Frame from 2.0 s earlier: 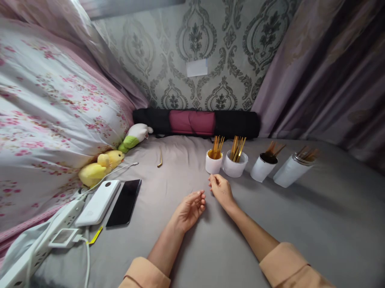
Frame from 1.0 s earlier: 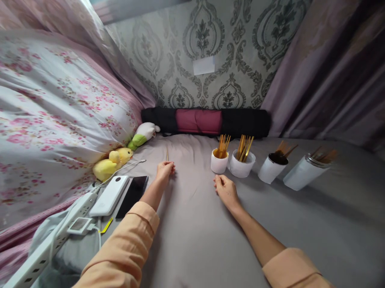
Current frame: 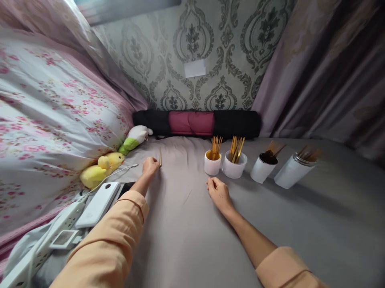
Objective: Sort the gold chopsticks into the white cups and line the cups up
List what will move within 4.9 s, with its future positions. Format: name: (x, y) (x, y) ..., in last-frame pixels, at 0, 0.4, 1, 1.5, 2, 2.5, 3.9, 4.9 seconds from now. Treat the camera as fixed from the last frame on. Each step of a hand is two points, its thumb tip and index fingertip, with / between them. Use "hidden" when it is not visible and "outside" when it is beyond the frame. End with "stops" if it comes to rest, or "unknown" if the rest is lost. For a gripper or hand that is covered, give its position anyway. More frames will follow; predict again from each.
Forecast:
left hand: (158, 164)/(158, 163) (159, 164)/(159, 164) (160, 164)/(160, 165) (161, 166)/(161, 166) (160, 167)/(161, 167) (159, 167)/(161, 166) (162, 162)/(162, 162) (173, 169)/(173, 165)

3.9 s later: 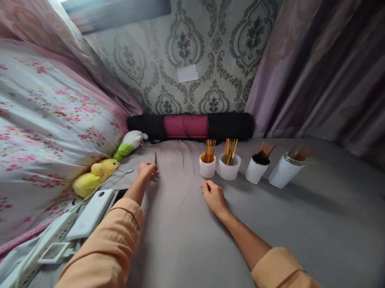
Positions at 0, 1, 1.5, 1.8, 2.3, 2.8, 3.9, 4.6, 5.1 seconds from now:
gold chopstick: (155, 159) (162, 163) (169, 168) (176, 172) (181, 176) (186, 178) (199, 181) stops
left hand: (157, 166)/(157, 167) (168, 174)/(168, 169) (176, 179)/(175, 175) (182, 185)/(182, 180) (189, 191)/(189, 187) (194, 196)/(195, 191) (199, 206)/(205, 201) (200, 207)/(203, 201) (196, 205)/(199, 198)
right hand: (205, 183)/(201, 188) (205, 183)/(202, 188) (204, 183)/(201, 188) (203, 183)/(201, 188) (203, 183)/(201, 188) (202, 183)/(200, 186) (198, 180)/(197, 183) stops

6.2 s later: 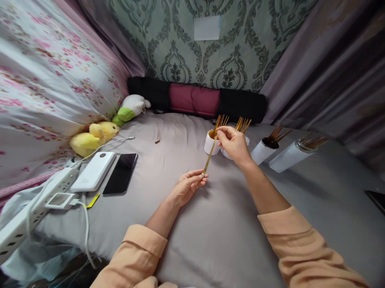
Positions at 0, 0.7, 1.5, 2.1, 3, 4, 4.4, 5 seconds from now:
gold chopstick: (211, 154) (213, 152) (233, 128) (231, 118) (222, 126) (219, 128) hidden hidden
left hand: (204, 177)/(205, 171) (202, 175)/(204, 171) (198, 171)/(201, 169) stops
right hand: (219, 131)/(216, 130) (223, 130)/(223, 130) (258, 100)/(258, 101) (253, 90)/(252, 91) (228, 108)/(227, 109) (224, 114)/(222, 115) stops

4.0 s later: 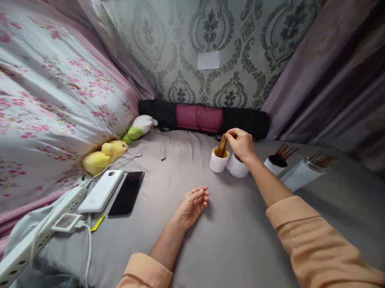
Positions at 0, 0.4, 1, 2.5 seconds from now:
right hand: (228, 134)/(226, 134) (228, 133)/(227, 133) (229, 134)/(227, 134) (243, 144)/(238, 142)

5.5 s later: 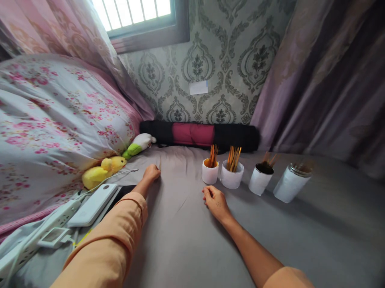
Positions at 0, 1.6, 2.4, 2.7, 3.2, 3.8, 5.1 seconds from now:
gold chopstick: (160, 166) (162, 163) (168, 168) (170, 172) (178, 178) (185, 182) (200, 185)
left hand: (158, 174)/(159, 173) (166, 165)/(166, 165) (174, 174)/(175, 171) (178, 179)/(178, 177) (186, 189)/(188, 186) (194, 200)/(197, 196) (196, 209)/(202, 205)

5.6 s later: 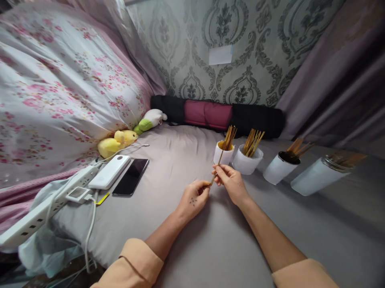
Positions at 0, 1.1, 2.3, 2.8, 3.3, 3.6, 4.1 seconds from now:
gold chopstick: (218, 166) (218, 168) (225, 171) (225, 169) (230, 158) (244, 142) (245, 127)
left hand: (209, 189)/(215, 187) (211, 191)/(212, 184) (215, 195)/(217, 190) (215, 194)/(217, 189) (211, 188)/(215, 189) (210, 187)/(214, 188) (208, 186)/(213, 187)
right hand: (218, 167)/(213, 168) (219, 167)/(214, 167) (234, 153)/(230, 153) (235, 151)/(238, 144) (241, 138)/(245, 133) (261, 120)/(268, 114) (261, 106)/(269, 98)

